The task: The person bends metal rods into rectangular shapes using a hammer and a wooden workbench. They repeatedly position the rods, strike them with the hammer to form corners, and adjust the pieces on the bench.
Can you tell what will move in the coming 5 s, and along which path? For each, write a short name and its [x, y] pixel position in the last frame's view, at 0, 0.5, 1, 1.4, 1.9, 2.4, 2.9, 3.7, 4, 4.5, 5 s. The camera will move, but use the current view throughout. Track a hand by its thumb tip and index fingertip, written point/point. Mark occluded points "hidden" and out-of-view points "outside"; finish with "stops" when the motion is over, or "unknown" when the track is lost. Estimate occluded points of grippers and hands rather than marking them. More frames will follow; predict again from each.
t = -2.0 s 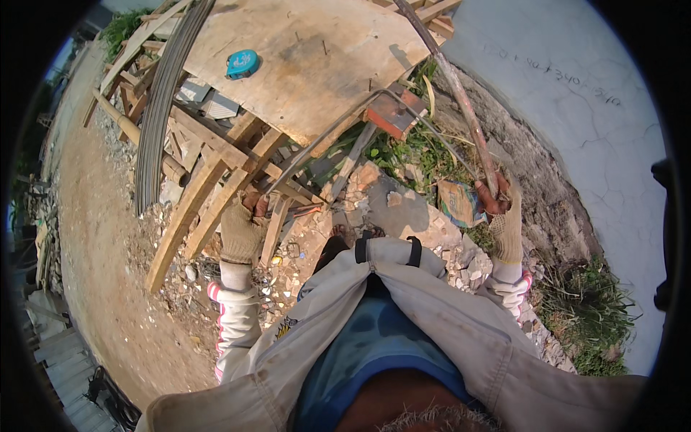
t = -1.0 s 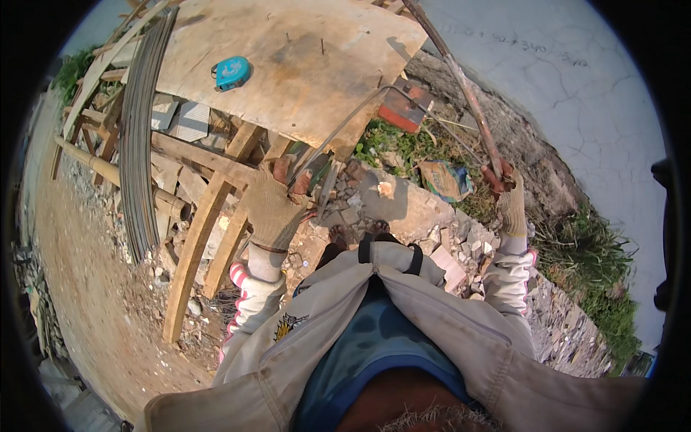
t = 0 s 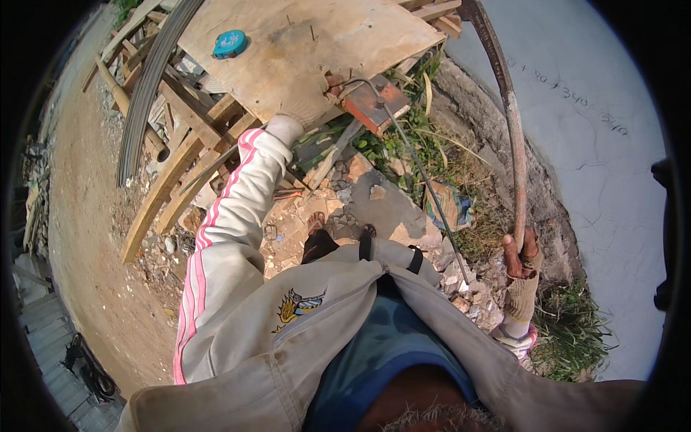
bent thin steel rod: [367, 81] [365, 80] [364, 81] [364, 80] [363, 81] [369, 81] [383, 80] [381, 80] [381, 81] [387, 84] [385, 87]
long rusty rebar bending bar: [515, 124] [471, 160] [466, 131] [469, 135] [474, 140] [474, 151] [453, 188] [441, 193] [439, 189] [439, 194] [452, 200]
left hand: [338, 91]/[340, 82] [336, 90]/[339, 79] [334, 90]/[338, 78] [335, 90]/[339, 78] [336, 91]/[338, 80] [340, 90]/[341, 81] [357, 90]/[359, 76] [355, 85]/[357, 76] [355, 84]/[358, 76] [359, 86]/[362, 75] [343, 93]/[348, 85]
right hand: [506, 234]/[512, 240] [541, 200]/[542, 215] [533, 158]/[538, 157] [538, 161]/[542, 162] [537, 166]/[542, 166] [527, 191]/[538, 189] [470, 278]/[482, 287] [460, 297]/[460, 313] [462, 297]/[462, 316] [454, 310]/[460, 325] [464, 308]/[466, 327]

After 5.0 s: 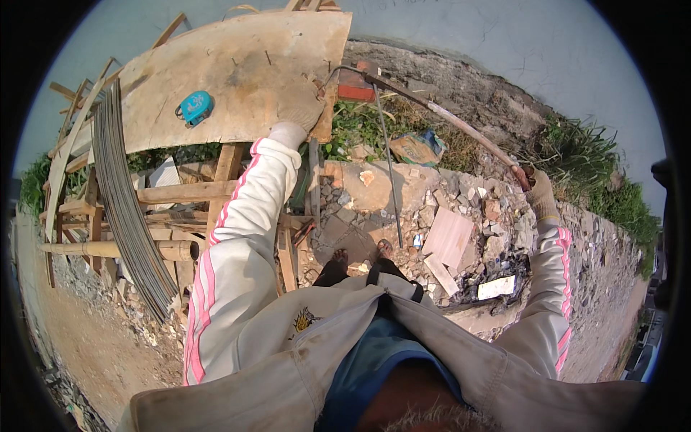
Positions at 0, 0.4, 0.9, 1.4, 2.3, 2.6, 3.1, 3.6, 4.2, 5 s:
bent thin steel rod: [349, 68] [347, 68] [350, 68] [346, 70] [342, 76] [338, 74] [347, 73] [354, 79] [391, 80] outside
long rusty rebar bending bar: [445, 113] [446, 116] [439, 125] [433, 136] [422, 139] [428, 132] [465, 103] [434, 96] [475, 70] [434, 72]
left hand: [321, 92]/[317, 86] [321, 91]/[317, 87] [327, 93]/[320, 82] [340, 200]/[332, 184] [317, 181]/[307, 172] [316, 180]/[308, 150] [289, 196]/[294, 169] [305, 140]/[321, 136] [342, 101]/[341, 82] [378, 66]/[362, 51]
right hand: [515, 168]/[525, 182] [515, 169]/[527, 183] [506, 192]/[516, 213] [486, 216]/[493, 234] [468, 231]/[480, 245] [472, 226]/[485, 236] [434, 205]/[439, 219] [383, 158]/[376, 139] [422, 133]/[422, 136] [415, 140]/[413, 143]

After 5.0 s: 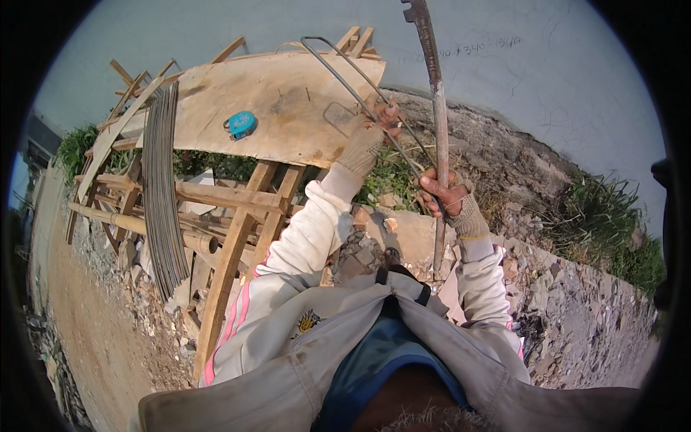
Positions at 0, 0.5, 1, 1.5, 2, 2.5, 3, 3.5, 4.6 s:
bent thin steel rod: [312, 38] [291, 80] [305, 95] [309, 93] [296, 101] [308, 79] [322, 89] [384, 84] [387, 104]
long rusty rebar bending bar: [441, 117] [382, 111] [407, 106] [458, 80] [416, 112] [439, 81] [446, 67] [451, 39] outside
left hand: [393, 109]/[384, 97] [296, 88]/[299, 95] [300, 128]/[287, 122] [353, 134]/[342, 127] [278, 121]/[273, 124] [311, 115]/[299, 106] [426, 150]/[421, 141] [384, 43]/[375, 47] outside/[367, 5]
right hand: [420, 177]/[420, 181] [398, 150]/[400, 154] [419, 146]/[418, 151] [459, 124]/[456, 123] [433, 151]/[432, 154] [451, 136]/[450, 138] [462, 109]/[456, 113] [444, 77]/[428, 61] outside

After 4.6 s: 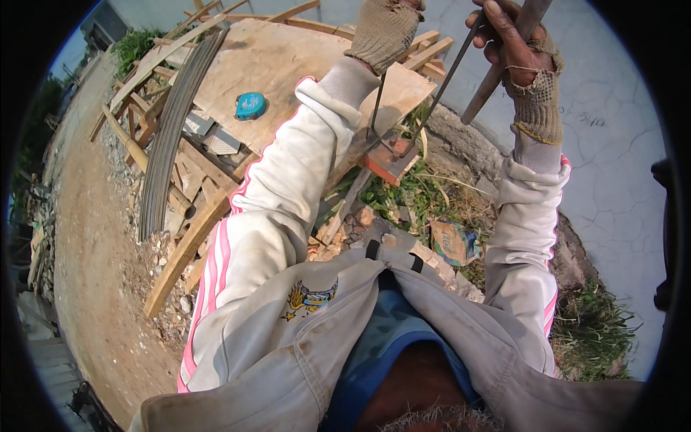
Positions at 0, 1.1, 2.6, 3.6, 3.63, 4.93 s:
bent thin steel rod: [389, 147] [394, 123] [326, 89] [302, 85] [302, 85] [299, 94]
long rusty rebar bending bar: [526, 24] [532, 30] [509, 101] [457, 159] [457, 158] [496, 160]
left hand: [428, 5]/[420, 12] [318, 115]/[307, 111] [323, 163]/[302, 149] [325, 184]/[324, 177] [326, 185]/[322, 179] [334, 167]/[335, 154]
right hand: [489, 14]/[474, 10] outside [475, 102]/[474, 105] [447, 150]/[440, 157] [447, 150]/[440, 157] [477, 160]/[478, 166]

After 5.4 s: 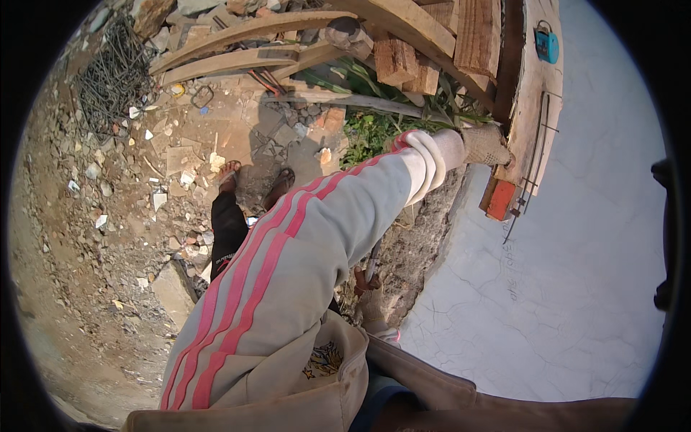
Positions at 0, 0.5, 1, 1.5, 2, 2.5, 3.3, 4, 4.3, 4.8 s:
long rusty rebar bending bar: [371, 266] [406, 335] [322, 233] [313, 219] [327, 248] [341, 251] [338, 239] [368, 270] [497, 243] [536, 114]
left hand: [509, 167]/[495, 159] [526, 173]/[515, 173] [524, 173]/[512, 174] [525, 170]/[510, 162] [493, 97]/[487, 91] [477, 85]/[479, 78] [474, 73]/[477, 78] [475, 81]/[483, 80] [468, 74]/[468, 75] [470, 84]/[472, 79]
right hand: [360, 270]/[359, 276] [332, 288]/[337, 292] [331, 293]/[336, 297] [327, 281]/[332, 284] [329, 268]/[337, 265] [335, 272]/[336, 271] [331, 256]/[334, 258] [357, 281]/[360, 282] [490, 255]/[485, 256] [539, 123]/[540, 124]

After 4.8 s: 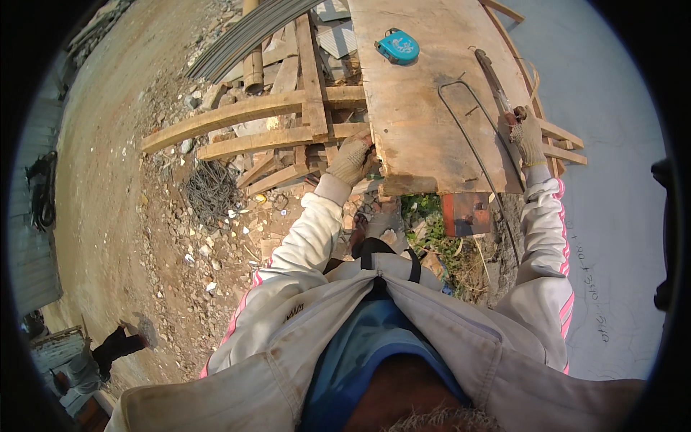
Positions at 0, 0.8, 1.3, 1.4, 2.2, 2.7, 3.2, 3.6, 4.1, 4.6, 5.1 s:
left hand: [373, 135]/[379, 129] [382, 145]/[384, 129] [386, 128]/[397, 127] [385, 129]/[398, 130] [408, 148]/[391, 132] [407, 147]/[401, 129] [419, 149]/[405, 132] [419, 152]/[407, 132] [417, 152]/[408, 132] [409, 148]/[404, 136] [334, 238]/[329, 229]
right hand: [507, 112]/[515, 113] [444, 113]/[455, 119] [392, 121]/[406, 127] [395, 120]/[403, 126] [397, 127]/[416, 128] [397, 128]/[409, 129] [399, 129]/[412, 131] [398, 127]/[410, 128] [413, 129]/[419, 132] [413, 108]/[423, 111] [331, 227]/[343, 235]

